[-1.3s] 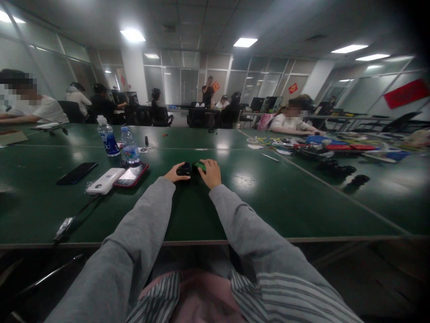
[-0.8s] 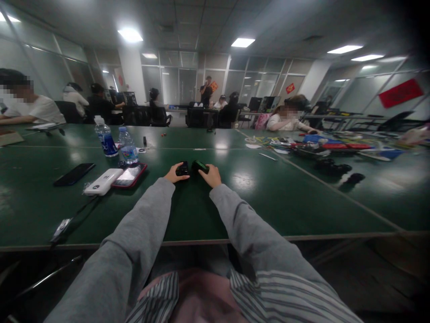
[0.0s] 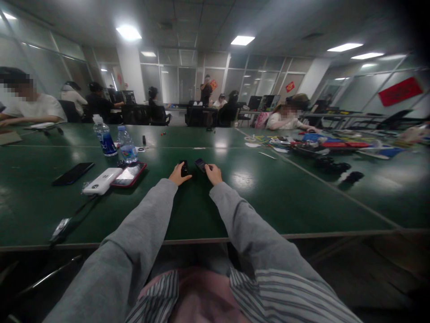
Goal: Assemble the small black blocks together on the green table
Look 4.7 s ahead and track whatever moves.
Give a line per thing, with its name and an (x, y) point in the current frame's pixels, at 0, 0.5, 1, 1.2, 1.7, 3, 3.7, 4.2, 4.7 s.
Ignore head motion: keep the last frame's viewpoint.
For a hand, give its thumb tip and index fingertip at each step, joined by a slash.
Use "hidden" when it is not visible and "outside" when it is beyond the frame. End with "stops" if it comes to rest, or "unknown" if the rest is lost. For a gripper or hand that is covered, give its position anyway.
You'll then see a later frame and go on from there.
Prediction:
black block cover: (183, 167) (184, 166) (173, 156) (175, 166) (178, 168) stops
black block cover: (201, 165) (202, 165) (217, 154) (218, 161) (211, 166) stops
left hand: (192, 177)/(184, 163) (193, 176)/(185, 162) (181, 164)/(171, 151) (182, 173)/(175, 159) (186, 178)/(181, 163) (187, 176)/(187, 169) (173, 162)/(174, 158) (177, 165)/(177, 162) (183, 169)/(179, 162)
right hand: (206, 165)/(207, 165) (201, 171)/(208, 161) (215, 160)/(224, 150) (216, 166)/(223, 157) (209, 164)/(210, 161) (199, 176)/(200, 169) (210, 164)/(209, 160) (210, 168)/(209, 162) (202, 175)/(204, 161)

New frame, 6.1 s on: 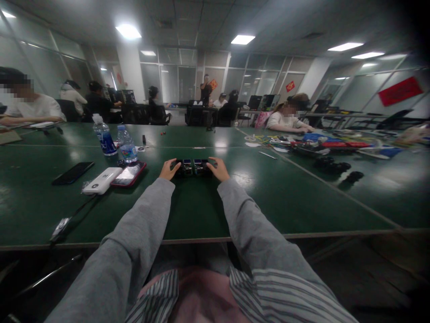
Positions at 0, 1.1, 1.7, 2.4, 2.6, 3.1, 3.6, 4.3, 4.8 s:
left hand: (179, 164)/(176, 160) (173, 174)/(174, 174) stops
right hand: (208, 164)/(209, 158) (202, 168)/(206, 162) (206, 165)/(207, 162) (197, 170)/(198, 164) (195, 174)/(197, 167) stops

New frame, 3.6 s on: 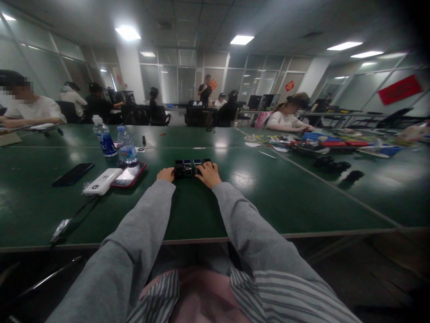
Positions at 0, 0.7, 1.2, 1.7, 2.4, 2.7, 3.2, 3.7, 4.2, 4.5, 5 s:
right hand: (196, 175)/(197, 168) (195, 175)/(198, 169) (195, 174)/(199, 168) (212, 164)/(213, 162) (207, 166)/(210, 163) (205, 168)/(210, 163) (207, 170)/(210, 162) (207, 167)/(210, 162) (211, 163)/(213, 160) stops

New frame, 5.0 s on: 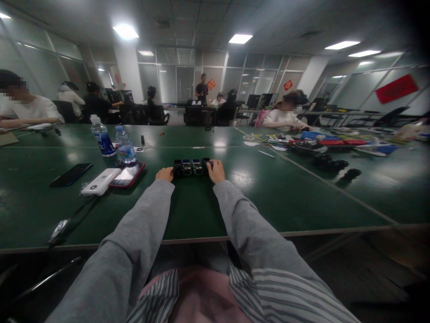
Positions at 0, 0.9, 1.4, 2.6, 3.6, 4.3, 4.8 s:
right hand: (209, 164)/(210, 161) (206, 171)/(208, 161) (205, 171)/(209, 161) (205, 166)/(202, 162) (204, 174)/(202, 163) stops

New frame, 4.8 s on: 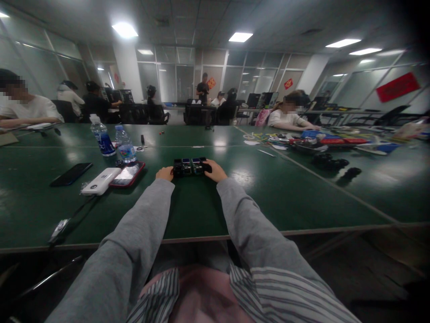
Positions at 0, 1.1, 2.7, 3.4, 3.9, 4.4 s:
black block cover: (207, 167) (210, 161) (338, 202) stops
right hand: (206, 173)/(203, 162) (214, 162)/(214, 161) (313, 178)/(357, 168) (202, 168)/(202, 165) (203, 167)/(204, 163) (203, 166)/(208, 161)

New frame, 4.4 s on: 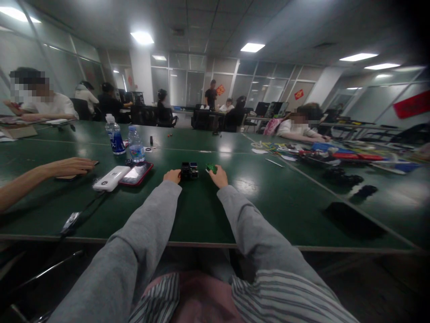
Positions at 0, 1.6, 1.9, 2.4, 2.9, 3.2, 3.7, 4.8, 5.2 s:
black block cover: (185, 170) (185, 170) (185, 170) (185, 170) (185, 170) (185, 170) (185, 170) (188, 170) (194, 173)
black block with silver-edged panels: (194, 170) (194, 170) (194, 170) (194, 170) (200, 176) (209, 184) (203, 172) stops
black block cover: (353, 220) (320, 215) (232, 188) (213, 169) stops
green and black block: (212, 169) (322, 208) (234, 183) (213, 164) stops
left hand: (179, 176)/(181, 176) (179, 176)/(181, 176) (179, 175)/(181, 175) (179, 175)/(181, 175) (179, 176)/(181, 175) (179, 176)/(181, 175) (179, 175)/(181, 175) (194, 178)/(191, 174) (197, 181)/(193, 176)
right hand: (211, 171)/(215, 166) (306, 212)/(316, 204) (235, 193)/(237, 180) (194, 182)/(194, 173) (202, 185)/(202, 173) (212, 192)/(210, 179) (200, 180)/(206, 167) (204, 181)/(205, 174) (203, 182)/(205, 174)

